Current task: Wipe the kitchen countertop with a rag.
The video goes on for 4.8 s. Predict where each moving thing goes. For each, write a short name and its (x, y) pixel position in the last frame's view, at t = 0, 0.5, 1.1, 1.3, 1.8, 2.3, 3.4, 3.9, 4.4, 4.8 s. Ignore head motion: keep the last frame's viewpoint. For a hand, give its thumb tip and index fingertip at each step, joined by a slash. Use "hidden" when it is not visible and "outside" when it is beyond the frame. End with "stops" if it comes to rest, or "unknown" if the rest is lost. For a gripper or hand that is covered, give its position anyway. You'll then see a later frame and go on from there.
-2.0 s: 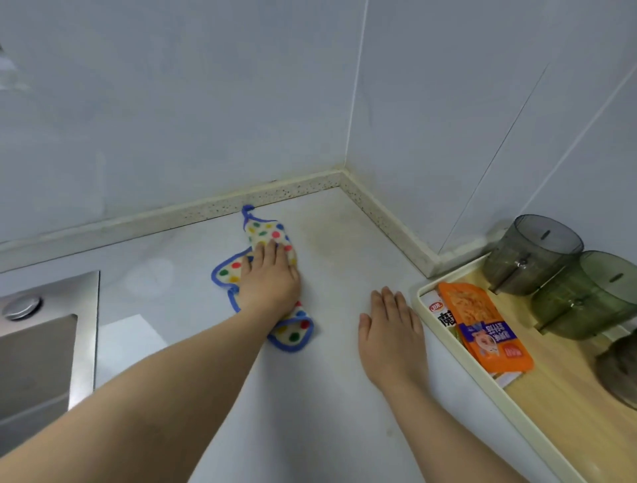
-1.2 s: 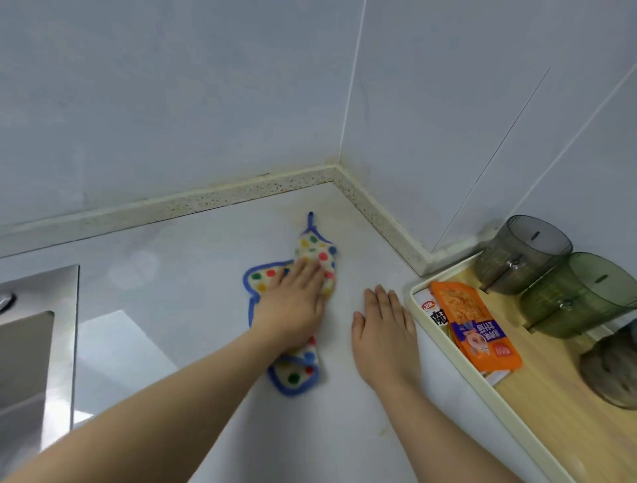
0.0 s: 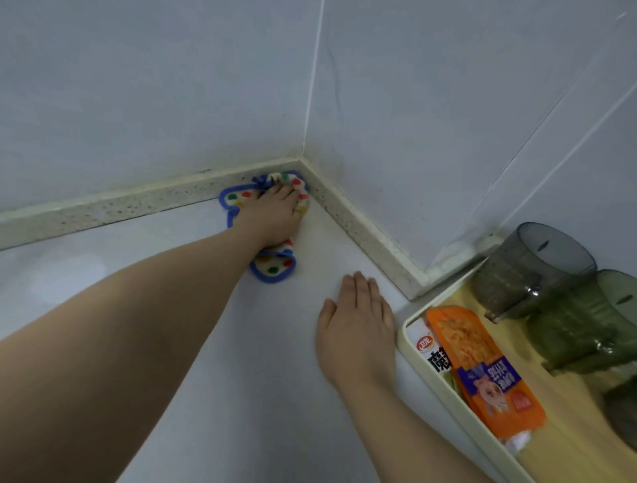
polka-dot rag with blue trim: (267, 221) (281, 249) (318, 313) (334, 309) (281, 462) outside outside outside outside outside
left hand: (300, 204)/(298, 185) (313, 231)/(316, 208) (355, 301)/(363, 269) (374, 301)/(384, 271) (334, 464)/(354, 401) outside outside outside outside outside
right hand: (334, 294)/(346, 261) (342, 294)/(364, 256) (409, 282)/(396, 264) (433, 315)/(422, 297) (427, 444)/(402, 404) outside/(253, 444) outside outside outside outside

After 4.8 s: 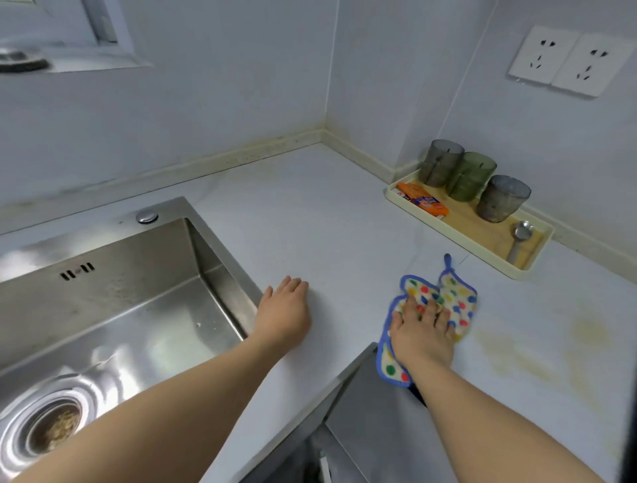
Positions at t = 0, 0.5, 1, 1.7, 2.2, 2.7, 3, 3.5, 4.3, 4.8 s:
polka-dot rag with blue trim: (426, 319) (488, 343) (543, 377) (592, 405) (595, 386) (589, 339) (560, 331) (564, 306) (569, 477) outside
left hand: (294, 294)/(303, 272) (376, 319)/(383, 301) (469, 334)/(468, 308) (514, 359)/(507, 328) (528, 346)/(519, 317) (529, 330)/(518, 301) (520, 317)/(518, 301) (516, 315)/(518, 299) (484, 424)/(485, 401) (469, 471)/(478, 436)
right hand: (402, 310)/(417, 293) (469, 335)/(476, 314) (523, 362)/(524, 334) (569, 388)/(584, 364) (565, 366)/(581, 343) (574, 326)/(592, 312) (543, 313)/(538, 290) (545, 291)/(545, 274) (560, 459)/(566, 422) outside

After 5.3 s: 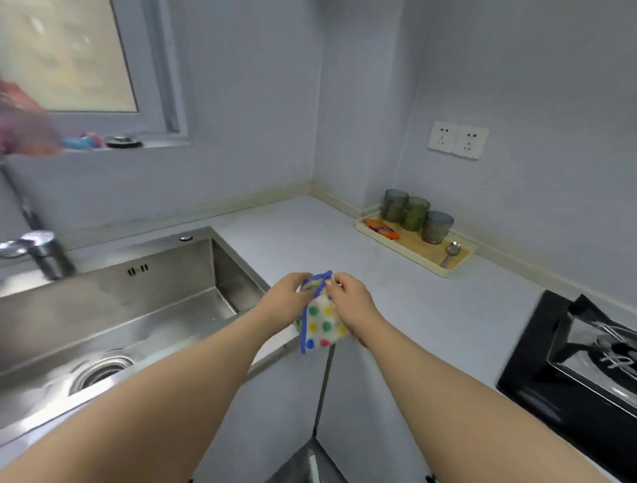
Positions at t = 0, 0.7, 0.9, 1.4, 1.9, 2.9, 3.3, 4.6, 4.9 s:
polka-dot rag with blue trim: (320, 314) (5, 301) outside outside outside outside outside (321, 306) (438, 347)
left hand: (313, 287)/(315, 279) (12, 280)/(20, 284) outside/(4, 280) outside outside outside outside (271, 293)/(287, 285) (461, 335)/(445, 301)
right hand: (329, 278)/(323, 290) outside outside outside outside outside outside (370, 295)/(353, 290) (470, 302)/(455, 296)

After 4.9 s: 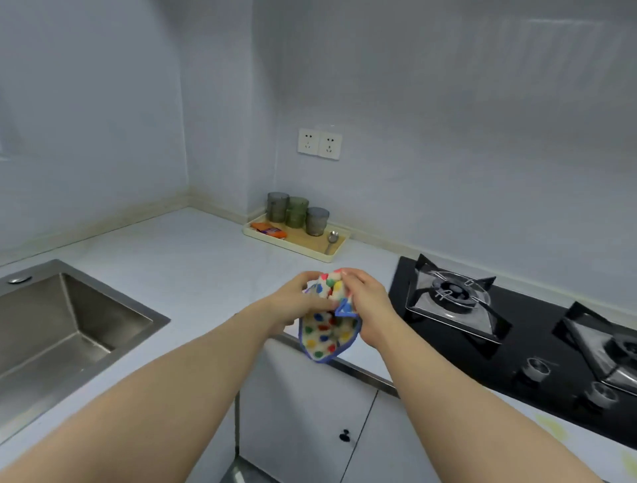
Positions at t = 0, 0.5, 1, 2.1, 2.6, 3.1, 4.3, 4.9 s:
polka-dot rag with blue trim: (328, 317) (428, 324) (416, 323) (407, 364) (409, 372) (421, 379) (453, 383) (505, 410)
left hand: (342, 302)/(329, 279) (401, 314)/(394, 260) (410, 293)/(413, 299) (363, 329)/(367, 320) (360, 324)/(367, 322) (362, 332)/(368, 319) (368, 333)/(373, 320) (440, 407)/(433, 353)
right hand: (346, 274)/(334, 272) (425, 273)/(417, 274) (443, 279)/(436, 284) (379, 333)/(379, 325) (379, 333)/(387, 333) (387, 350)/(408, 339) (419, 366)/(426, 354) (464, 384)/(473, 372)

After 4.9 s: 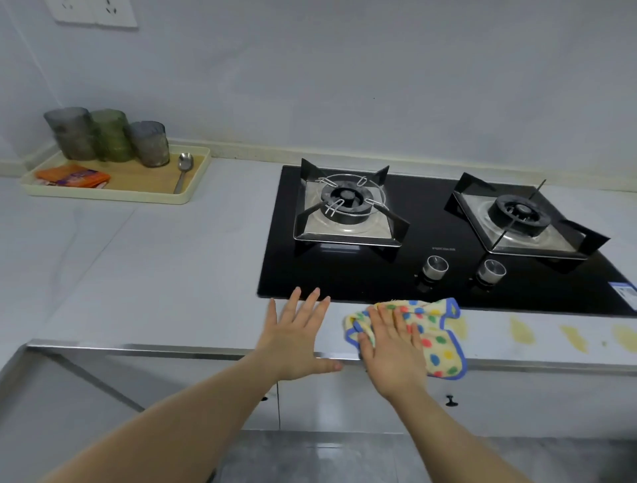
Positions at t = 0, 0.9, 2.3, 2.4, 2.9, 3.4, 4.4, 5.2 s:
polka-dot rag with blue trim: (408, 337) (451, 337) (479, 341) (455, 336) (467, 339) (494, 338) (560, 344) (531, 341)
left hand: (341, 358)/(326, 293) (342, 366)/(329, 291) (399, 368)/(384, 291) (401, 366)/(384, 292) (400, 365)/(384, 292) (397, 363)/(386, 292) (474, 374)/(453, 298) (484, 369)/(453, 297)
right hand: (362, 328)/(372, 298) (410, 334)/(407, 299) (433, 326)/(440, 302) (414, 338)/(409, 306) (437, 343)/(417, 309) (455, 340)/(443, 307) (516, 334)/(519, 307) (493, 338)/(486, 309)

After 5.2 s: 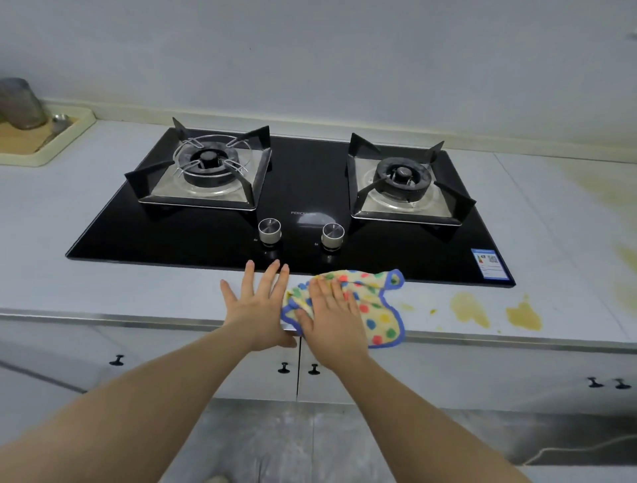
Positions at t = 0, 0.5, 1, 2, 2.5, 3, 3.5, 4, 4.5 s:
polka-dot rag with blue trim: (346, 308) (346, 308) (382, 311) (389, 309) (400, 317) (420, 315) (415, 309) (418, 309) (450, 313)
left hand: (300, 336)/(282, 262) (300, 336)/(283, 262) (300, 336)/(282, 262) (299, 336)/(283, 261) (297, 337)/(289, 263) (357, 339)/(357, 268) (357, 334)/(356, 268) (356, 334)/(356, 268) (356, 331)/(370, 270)
right hand: (300, 304)/(312, 274) (301, 307)/(316, 276) (336, 304)/(349, 276) (344, 306)/(356, 275) (352, 300)/(374, 276) (376, 301)/(393, 275) (371, 306)/(377, 277) (374, 306)/(388, 278) (405, 308)/(412, 277)

